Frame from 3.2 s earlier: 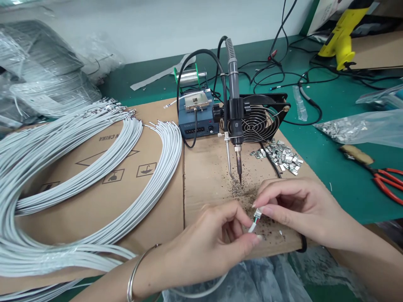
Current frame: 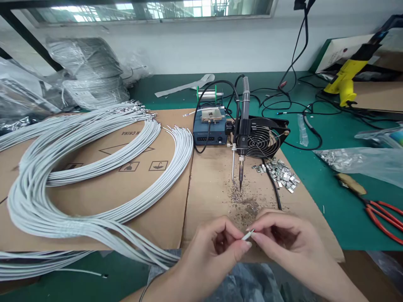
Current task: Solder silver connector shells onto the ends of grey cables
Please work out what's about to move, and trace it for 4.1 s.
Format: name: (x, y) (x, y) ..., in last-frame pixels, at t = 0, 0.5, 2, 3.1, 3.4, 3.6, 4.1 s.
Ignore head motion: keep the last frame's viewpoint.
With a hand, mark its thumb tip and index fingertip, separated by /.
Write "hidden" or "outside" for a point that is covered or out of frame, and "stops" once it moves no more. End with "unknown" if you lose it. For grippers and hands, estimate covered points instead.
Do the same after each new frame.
grey cable with stripped end: (246, 237) (241, 226) (242, 233) (245, 225) (246, 223) (244, 220) (243, 224)
left hand: (248, 240)/(240, 248) (243, 231)/(240, 241) (239, 236)/(244, 248) (239, 230)/(243, 233) (236, 229)/(242, 229) (239, 227)/(243, 231) (242, 227)/(239, 240)
right hand: (251, 231)/(248, 238) (244, 221)/(248, 230) (248, 226)/(237, 235) (246, 225)/(248, 228) (248, 221)/(256, 231) (244, 217)/(253, 232) (266, 212)/(276, 218)

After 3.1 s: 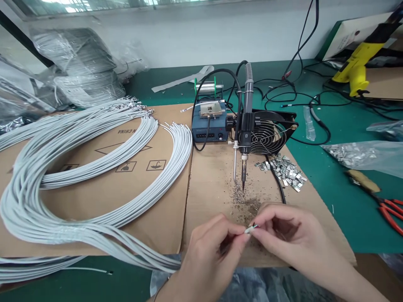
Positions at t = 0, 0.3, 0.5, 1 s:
left hand: (243, 235)/(247, 239) (239, 234)/(246, 234) (242, 232)/(247, 237) (246, 234)/(243, 247)
right hand: (250, 231)/(252, 234) (252, 226)/(261, 237) (248, 222)/(258, 238) (273, 216)/(284, 223)

